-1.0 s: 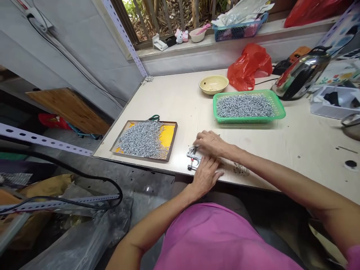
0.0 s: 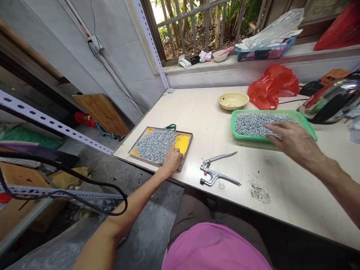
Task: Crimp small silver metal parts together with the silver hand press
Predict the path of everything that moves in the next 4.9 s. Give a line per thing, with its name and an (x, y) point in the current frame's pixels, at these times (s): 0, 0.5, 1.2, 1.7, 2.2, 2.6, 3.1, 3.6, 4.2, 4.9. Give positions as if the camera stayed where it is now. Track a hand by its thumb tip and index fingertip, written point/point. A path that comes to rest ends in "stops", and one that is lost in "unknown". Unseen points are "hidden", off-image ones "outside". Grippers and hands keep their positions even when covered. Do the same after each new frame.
small silver metal part: hidden (193, 157) (206, 174) (206, 177) (205, 177) (206, 176) hidden hidden hidden hidden
left hand: (181, 156)/(182, 161) (193, 158)/(192, 160) (208, 174)/(204, 178) (210, 179)/(203, 182) (206, 179)/(202, 182) (207, 176)/(203, 177) (222, 175)/(224, 161) (223, 170)/(222, 166) (238, 191)/(241, 181) (234, 193)/(237, 181)
right hand: (266, 134)/(259, 127) (230, 179)/(226, 177) (230, 177)/(226, 175) (227, 183)/(223, 155) (225, 183)/(222, 155) (224, 176)/(225, 163) (228, 177)/(228, 166) (228, 169)/(228, 168) (229, 157)/(229, 158) (200, 175)/(199, 177)

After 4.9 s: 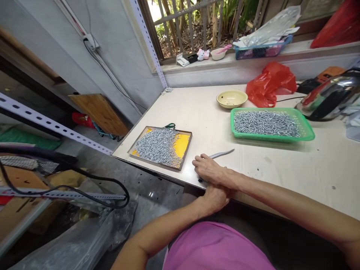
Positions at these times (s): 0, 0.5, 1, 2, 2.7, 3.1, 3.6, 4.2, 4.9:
silver hand press: (213, 165) (210, 169) (210, 169) (212, 168) (212, 171) (220, 172) (219, 169) (212, 169) (214, 164)
left hand: (234, 191)/(236, 179) (174, 144)/(175, 147) (175, 139)/(174, 142) (207, 175)/(200, 178) (207, 176)/(204, 175) (221, 178)/(224, 163) (223, 170)/(220, 166) (239, 192)/(240, 180) (237, 194)/(240, 186)
right hand: (199, 174)/(198, 176) (265, 134)/(262, 136) (232, 158)/(230, 158) (224, 176)/(225, 176) (223, 178)/(226, 167) (227, 181)/(228, 168) (228, 168)/(228, 169) (230, 154)/(229, 154) (195, 171)/(196, 174)

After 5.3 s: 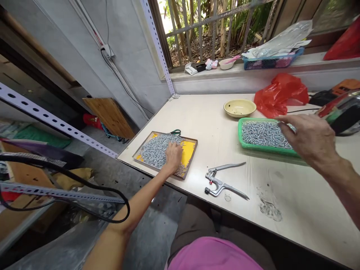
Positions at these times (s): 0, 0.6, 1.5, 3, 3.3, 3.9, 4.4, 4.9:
small silver metal part: hidden (182, 147) (179, 168) (213, 184) (212, 184) (213, 188) stops
left hand: (182, 150)/(183, 150) (182, 149)/(182, 151) (182, 168)/(180, 166) (216, 185)/(210, 190) (216, 187)/(210, 188) (215, 190)/(206, 193) (214, 189)/(206, 194) (213, 190)/(209, 191)
right hand: (280, 126)/(272, 118) (217, 154)/(212, 154) (186, 157)/(183, 153) (242, 191)/(238, 189) (242, 191)/(238, 189) (242, 192)/(239, 192) (238, 184)/(234, 180) (233, 167)/(231, 168)

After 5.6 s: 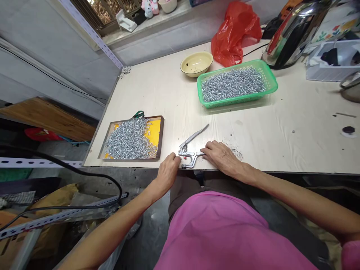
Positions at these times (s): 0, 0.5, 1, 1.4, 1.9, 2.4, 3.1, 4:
silver hand press: (192, 152) (192, 152) (192, 151) (192, 151) (191, 152) (192, 153) (201, 150) (196, 145)
left hand: (177, 162)/(179, 163) (185, 159)/(182, 163) (187, 161)/(181, 165) (187, 161)/(183, 165) (187, 161)/(182, 165) (186, 160)/(182, 166) (202, 158)/(202, 140) (199, 148)/(197, 137)
right hand: (204, 156)/(205, 155) (205, 156)/(204, 154) (205, 156)/(204, 154) (204, 155)/(203, 151) (203, 158)/(196, 133) (203, 155)/(200, 144) (207, 158)/(207, 141) (201, 146)/(201, 137)

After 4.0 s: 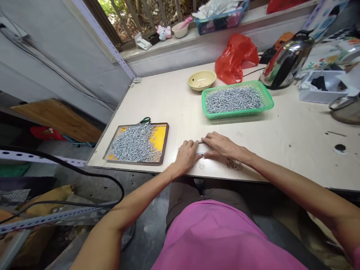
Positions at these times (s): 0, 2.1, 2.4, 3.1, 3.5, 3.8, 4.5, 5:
silver hand press: (199, 152) (192, 153) (192, 153) (192, 153) (192, 153) (193, 154) (192, 155) (191, 157)
left hand: (201, 155)/(199, 145) (153, 137)/(152, 140) unknown
right hand: (204, 153)/(204, 145) (238, 148)/(233, 150) (249, 140)/(242, 138) (236, 111)/(231, 113) (208, 148)/(204, 146) (209, 160)/(206, 159) (209, 160)/(207, 160) (202, 164)/(195, 142)

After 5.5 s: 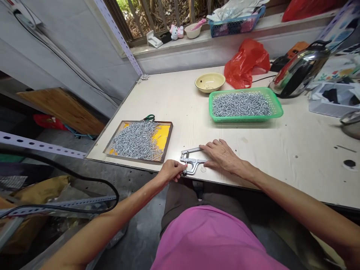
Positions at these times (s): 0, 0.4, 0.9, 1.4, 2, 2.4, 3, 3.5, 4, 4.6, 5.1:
silver hand press: (192, 160) (201, 162) (200, 161) (197, 155) (188, 156) (188, 156) (188, 156) (188, 156) (188, 156) (193, 154) (193, 159)
small silver metal part: hidden hidden hidden hidden hidden hidden (169, 155) (175, 161) (180, 160) (185, 162) (186, 167)
left hand: (188, 165)/(182, 173) (202, 169)/(202, 159) (206, 165)/(204, 153) (204, 159)/(201, 150) (156, 135)/(156, 140) (158, 139)/(159, 143) (170, 156)/(171, 157) (175, 161)/(174, 163) (182, 158)/(181, 160) (187, 162)/(183, 166) (188, 168)/(185, 172)
right hand: (205, 163)/(201, 150) (204, 164)/(198, 150) (208, 161)/(205, 155) (204, 155)/(202, 150) (203, 164)/(198, 156) (202, 163)/(198, 156) (185, 168)/(186, 170) (181, 150)/(181, 152) (226, 115)/(225, 105) (214, 159)/(208, 158) (205, 162)/(201, 145)

